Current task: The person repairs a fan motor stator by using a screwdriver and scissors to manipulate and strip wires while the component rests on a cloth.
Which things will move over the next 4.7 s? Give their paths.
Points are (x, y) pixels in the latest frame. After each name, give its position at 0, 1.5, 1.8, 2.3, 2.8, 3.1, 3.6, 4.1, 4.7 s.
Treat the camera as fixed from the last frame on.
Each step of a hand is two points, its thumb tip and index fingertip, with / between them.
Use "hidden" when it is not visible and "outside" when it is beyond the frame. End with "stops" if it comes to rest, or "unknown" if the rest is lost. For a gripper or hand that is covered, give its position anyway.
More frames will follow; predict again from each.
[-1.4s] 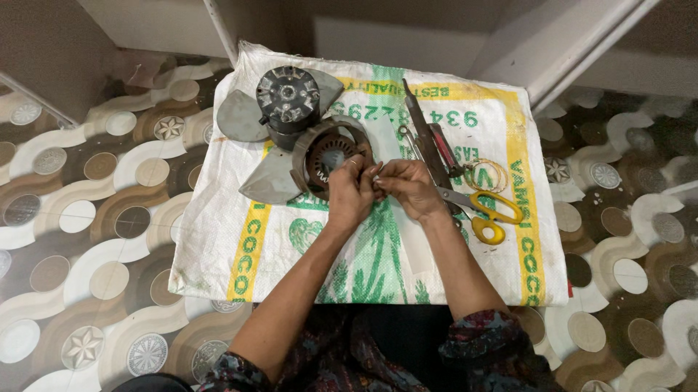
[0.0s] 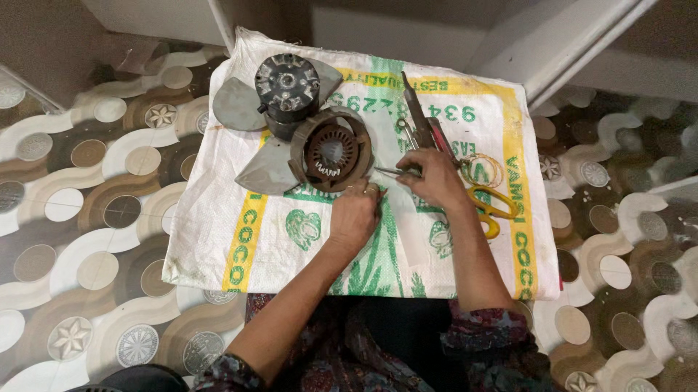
left hand: (378, 197)/(372, 194) (382, 224)/(380, 195) (385, 223)/(376, 201) (386, 222)/(377, 200) (387, 223)/(376, 212) (380, 227)/(374, 214) (362, 221)/(370, 204) (360, 213)/(374, 192) (387, 219)/(377, 189)
right hand: (400, 181)/(404, 170) (398, 192)/(392, 187) (398, 193)/(392, 192) (401, 194)/(392, 195) (397, 192)/(392, 196) (389, 190)/(387, 191) (389, 183)/(390, 185) (391, 183)/(393, 180) (390, 180)/(389, 178)

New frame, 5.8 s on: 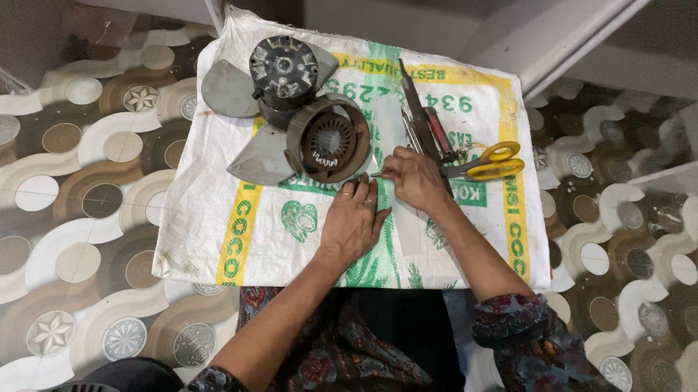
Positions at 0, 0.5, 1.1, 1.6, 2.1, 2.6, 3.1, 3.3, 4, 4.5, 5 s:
yellow-handled scissors: (460, 170) (458, 170) (460, 176) (460, 188) (463, 182) (466, 179) (466, 194) stops
right hand: (389, 172)/(390, 172) (391, 171)/(389, 174) (392, 176)/(388, 175) (387, 170)/(386, 174) (391, 178)/(389, 178) (396, 181)/(388, 179) (398, 186)/(395, 187) (398, 190)/(394, 190) (395, 177)/(398, 177) stops

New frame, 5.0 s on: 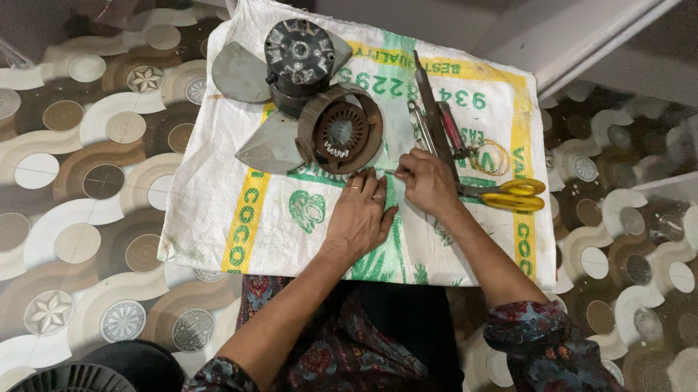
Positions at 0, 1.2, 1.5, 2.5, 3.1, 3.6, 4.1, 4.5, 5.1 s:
yellow-handled scissors: (479, 192) (477, 189) (475, 186) (479, 191) (480, 192) (479, 191) (477, 188) (476, 186) (474, 175)

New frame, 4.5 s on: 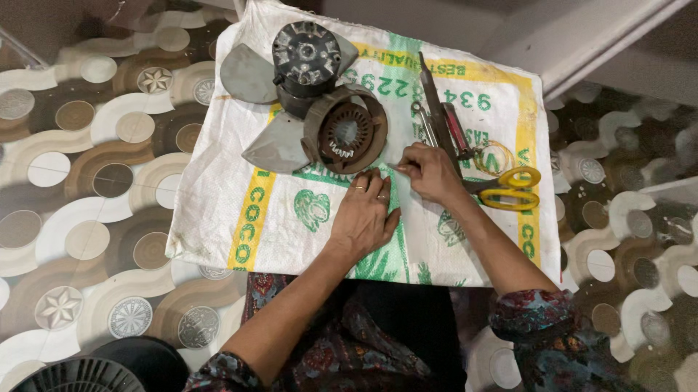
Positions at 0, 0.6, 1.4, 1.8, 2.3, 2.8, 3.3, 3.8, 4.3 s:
yellow-handled scissors: (480, 186) (478, 175) (476, 182) (476, 177) (475, 172) (475, 170) (468, 174) (476, 181) (469, 179)
left hand: (398, 212)/(384, 178) (398, 213)/(384, 177) (399, 210)/(387, 171) (402, 214)/(385, 178) (405, 215)/(385, 175) (407, 217)/(386, 176) (406, 220)/(384, 179) (401, 210)/(386, 185) (375, 189)/(370, 168)
right hand: (406, 168)/(403, 165) (411, 175)/(405, 174) (402, 169)/(407, 169) (402, 169)/(406, 169) (402, 167)/(404, 167) (401, 170)/(399, 168) (396, 168)/(399, 167) (401, 158)/(403, 156) (391, 183)/(392, 176)

